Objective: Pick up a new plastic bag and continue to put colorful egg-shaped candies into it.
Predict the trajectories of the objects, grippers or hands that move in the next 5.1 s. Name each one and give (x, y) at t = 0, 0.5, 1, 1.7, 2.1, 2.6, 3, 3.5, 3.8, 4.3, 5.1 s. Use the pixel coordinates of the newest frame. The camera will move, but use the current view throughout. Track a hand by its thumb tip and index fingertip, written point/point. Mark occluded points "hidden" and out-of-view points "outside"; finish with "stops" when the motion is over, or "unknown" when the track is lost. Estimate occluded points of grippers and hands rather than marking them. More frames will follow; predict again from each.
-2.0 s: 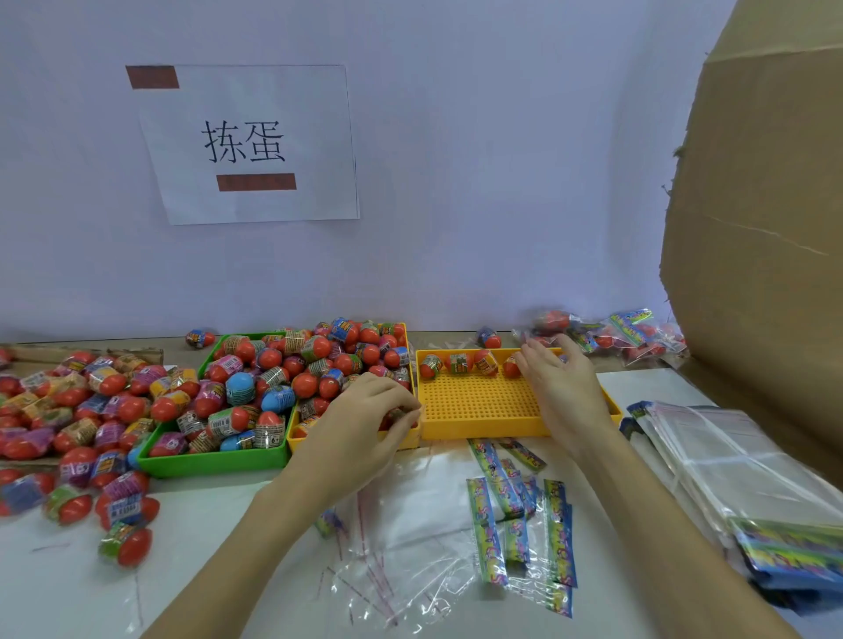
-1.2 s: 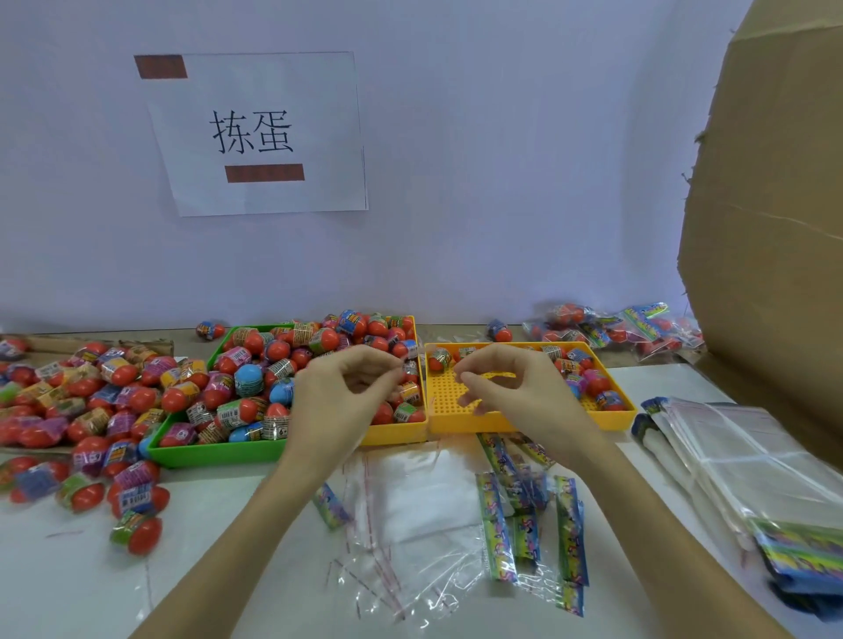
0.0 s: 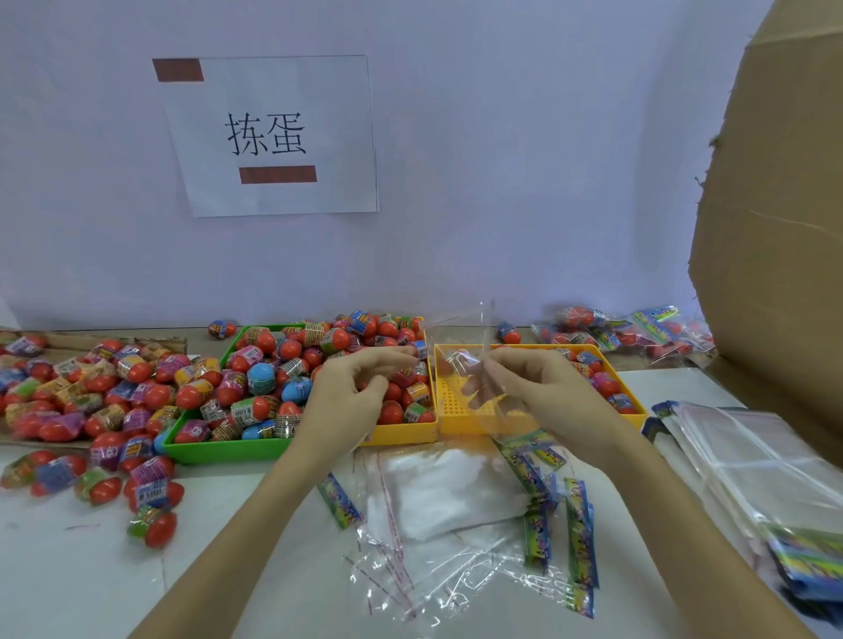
clear plastic bag with colorful header: (464, 369) (462, 410) (456, 430) (442, 457) (428, 462) (434, 449) (432, 466) (423, 465) (426, 464) (437, 449) (447, 444)
left hand: (383, 371)/(415, 363) (440, 375)/(432, 382) (438, 395)/(441, 398) (451, 398)/(447, 398) (461, 421)/(467, 387) (471, 448)/(471, 413) (471, 450)/(465, 439) (466, 436)/(463, 434) (476, 435)/(466, 426) (453, 403)/(446, 399) (443, 387)/(447, 417)
right hand: (487, 365)/(464, 375) (495, 336)/(450, 366) (489, 364)/(476, 360) (448, 398)/(448, 398) (453, 398)/(459, 411) (451, 399)/(457, 416) (453, 384)/(458, 398) (457, 378)/(450, 394) (468, 370)/(453, 378) (540, 373)/(522, 358) (508, 360)/(502, 340)

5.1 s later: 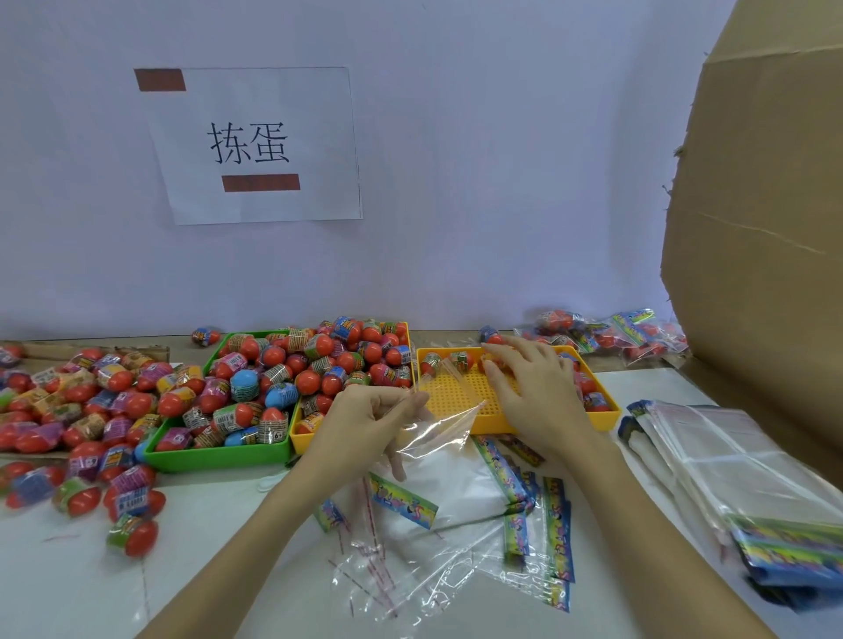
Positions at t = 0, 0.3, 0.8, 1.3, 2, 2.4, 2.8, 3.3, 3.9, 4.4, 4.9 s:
clear plastic bag with colorful header: (428, 445) (428, 445) (430, 455) (428, 444) (423, 446) (425, 452) (426, 456) (426, 450) (420, 430) (422, 421) (419, 400)
red egg candy with brown wrapper: (489, 362) (493, 368) (499, 376) (469, 350) (446, 366) (444, 373) (439, 378) (429, 378) (416, 400) (424, 402) (403, 416)
left hand: (424, 389)/(429, 420) (426, 393)/(431, 422) (430, 400)/(432, 430) (424, 389)/(431, 422) (426, 383)/(451, 396) (427, 386)/(448, 398) (430, 388)/(442, 376) (436, 388)/(445, 370) (444, 396)/(445, 373) (448, 411)/(442, 367) (420, 392)/(415, 362)
right hand: (489, 363)/(483, 344) (486, 371)/(483, 365) (488, 382)/(489, 356) (482, 331)/(472, 330) (462, 346)/(454, 341) (452, 352)/(450, 350) (438, 369)/(441, 360) (437, 368)/(423, 365) (442, 375)/(431, 341) (442, 376)/(423, 342) (466, 355)/(442, 325)

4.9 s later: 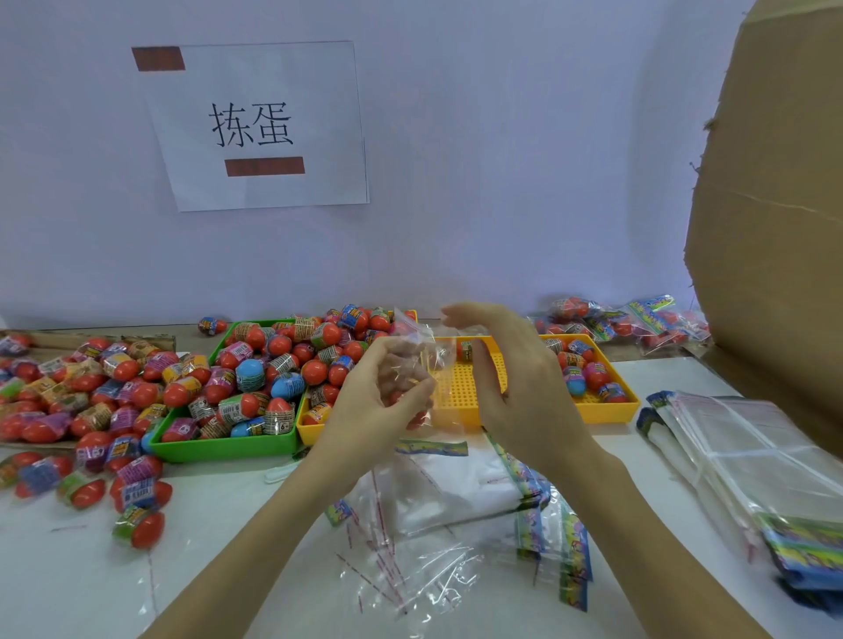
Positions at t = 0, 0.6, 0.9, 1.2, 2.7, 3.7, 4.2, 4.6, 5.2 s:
clear plastic bag with colorful header: (428, 391) (427, 385) (426, 395) (429, 412) (418, 425) (424, 416) (424, 423) stops
red egg candy with brown wrapper: (412, 408) (413, 417) (415, 433) (411, 443) (405, 456) (417, 442) (407, 454) stops
red egg candy with orange wrapper: hidden hidden hidden (488, 315) (445, 363) (436, 405) (432, 428) (438, 438) (444, 448)
left hand: (430, 382)/(424, 352) (432, 372)/(419, 349) (430, 373)/(426, 366) (447, 389)/(429, 378) (442, 407)/(423, 404) (443, 390)/(421, 396) (439, 391)/(424, 395) (429, 393)/(423, 391) (441, 399)/(421, 397)
right hand: (478, 344)/(453, 313) (520, 357)/(523, 371) (521, 356)/(515, 348) (483, 321)/(503, 304) (448, 376)/(442, 353) (430, 393)/(429, 401) (429, 389)/(437, 402) (424, 383)/(432, 370) (431, 378)/(432, 371)

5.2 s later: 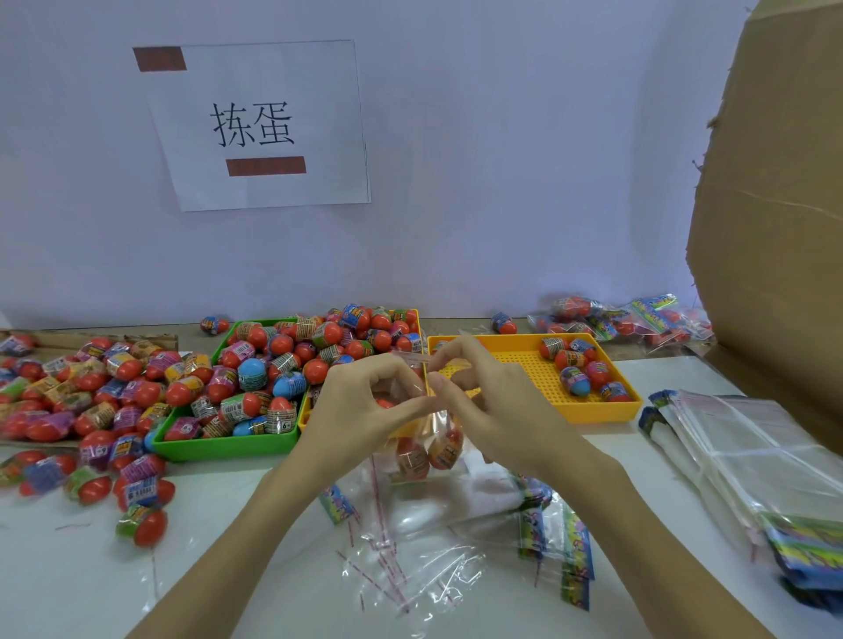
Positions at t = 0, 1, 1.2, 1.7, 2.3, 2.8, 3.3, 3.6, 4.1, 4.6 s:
clear plastic bag with colorful header: (424, 424) (432, 399) (430, 405) (429, 404) (440, 411) (437, 411) (441, 414) (438, 425) (437, 420) (441, 403)
red egg candy with brown wrapper: (412, 458) (410, 407) (411, 411) (413, 418) (423, 428) (423, 425) (425, 425) (424, 432) (422, 443) (419, 454)
red egg candy with orange wrapper: (445, 447) (446, 405) (443, 411) (444, 416) (452, 422) (449, 419) (449, 422) (449, 430) (449, 443) (447, 437)
blue egg candy with purple wrapper: (576, 381) (576, 381) (576, 381) (538, 355) (500, 330) (445, 354) (436, 390) (429, 422) (422, 406) (416, 401)
red egg candy with brown wrapper: (569, 360) (569, 360) (569, 360) (569, 360) (569, 360) (569, 360) (569, 360) (569, 360) (569, 360) (538, 344)
left hand: (442, 398)/(422, 396) (471, 410)/(399, 305) (466, 415)/(442, 352) (472, 426)/(448, 362) (482, 427)/(448, 364) (480, 420)/(442, 359) (485, 427)/(450, 360) (480, 422)/(455, 371) (458, 396)/(454, 374) (455, 395)/(449, 372)
right hand: (432, 377)/(434, 370) (451, 357)/(441, 370) (470, 337)/(445, 336) (556, 379)/(562, 366) (502, 327)/(507, 295) (452, 358)/(451, 342) (445, 365)/(442, 353) (433, 385)/(426, 399) (434, 383)/(442, 391) (526, 350)/(523, 347)

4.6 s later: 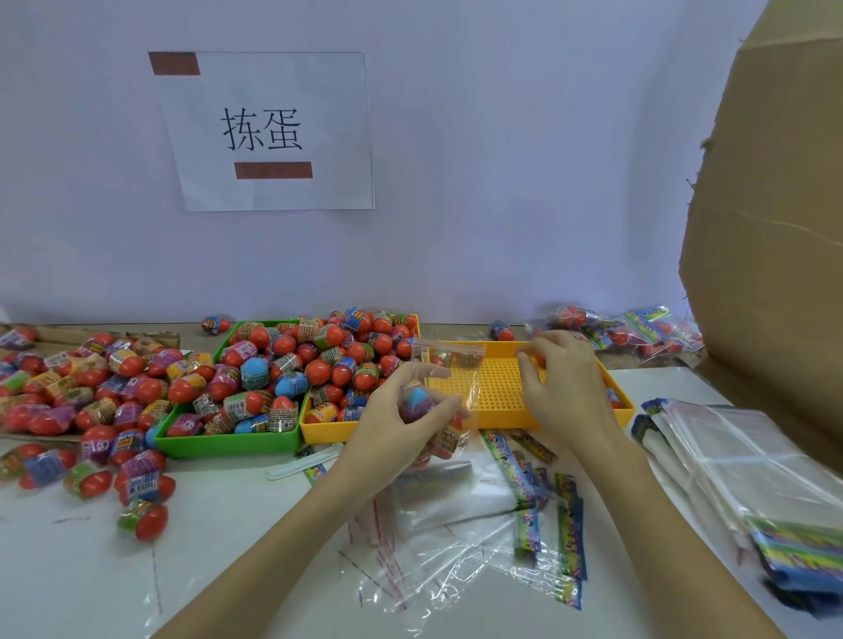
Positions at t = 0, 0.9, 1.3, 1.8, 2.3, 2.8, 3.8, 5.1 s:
clear plastic bag with colorful header: (441, 406) (444, 413) (444, 421) (439, 421) (434, 412) (439, 412) (445, 434) (441, 442)
red egg candy with orange wrapper: (447, 439) (449, 445) (450, 442) (447, 439) (444, 432) (455, 425) (465, 458) (452, 473)
blue egg candy with purple wrapper: (418, 403) (422, 408) (425, 404) (422, 403) (415, 398) (423, 406) (443, 427) (437, 439)
red egg candy with brown wrapper: (537, 350) (482, 321) (458, 374) (455, 379) (452, 383) (449, 388) (468, 422) (465, 433)
left hand: (455, 397)/(449, 375) (458, 399)/(448, 366) (462, 399)/(451, 361) (460, 391)/(455, 365) (447, 380)/(450, 365) (442, 369)/(440, 359) (440, 386)/(448, 371) (448, 399)/(455, 374)
right hand: (524, 356)/(521, 354) (483, 332)/(488, 303) (461, 370)/(440, 361) (450, 383)/(437, 369) (460, 358)/(446, 360) (457, 360)/(452, 368) (445, 371)/(439, 358) (456, 373)/(453, 373)

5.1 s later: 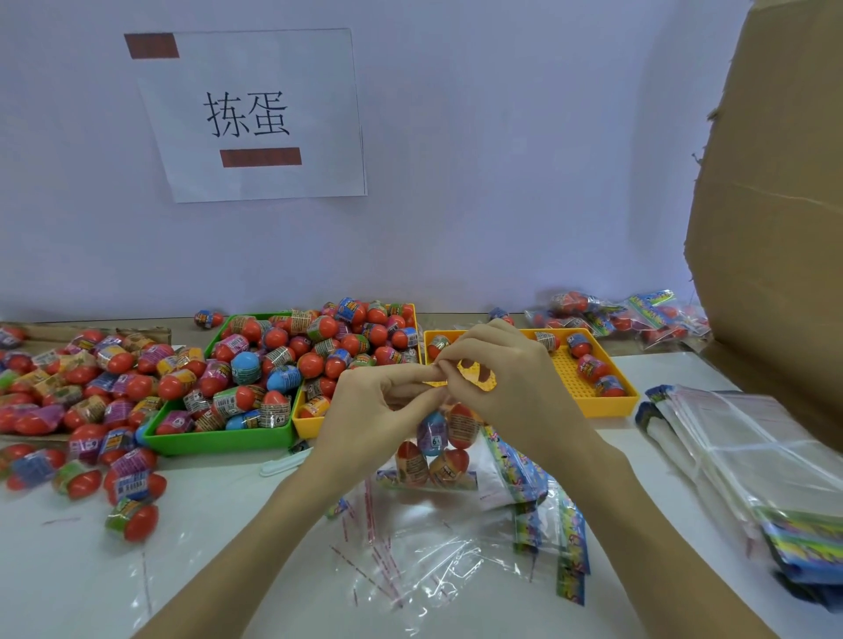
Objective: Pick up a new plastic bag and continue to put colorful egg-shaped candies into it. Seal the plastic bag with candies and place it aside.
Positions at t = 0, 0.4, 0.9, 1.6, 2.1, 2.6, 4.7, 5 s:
clear plastic bag with colorful header: (437, 435) (429, 406) (402, 391) (408, 396) (436, 402) (435, 412) (440, 415) (430, 414)
red egg candy with brown wrapper: (412, 464) (408, 438) (382, 413) (386, 417) (421, 438) (417, 435) (423, 434) (410, 432)
red egg candy with orange wrapper: (449, 466) (443, 436) (416, 411) (424, 418) (453, 423) (451, 423) (458, 426) (445, 430)
blue egg candy with purple wrapper: (432, 432) (424, 409) (395, 388) (403, 395) (426, 403) (422, 399) (432, 406) (422, 406)
red egg candy with brown wrapper: (461, 426) (452, 397) (418, 375) (428, 380) (450, 386) (448, 382) (455, 391) (448, 395)
thin adhesive backing strip: (445, 382) (506, 337) hidden hidden hidden hidden hidden hidden
left hand: (444, 390)/(450, 364) (421, 362)/(428, 350) (384, 339)/(387, 332) (397, 342)/(401, 340) (404, 370)/(415, 358) (394, 370)/(410, 356) (410, 407)/(420, 379) (405, 400)/(414, 371)
right hand: (452, 363)/(448, 363) (548, 308)/(545, 310) (470, 373)/(461, 384) (452, 350)/(442, 353) (465, 356)/(461, 361) (470, 359)/(463, 355) (477, 375)/(466, 365) (464, 379)/(455, 366)

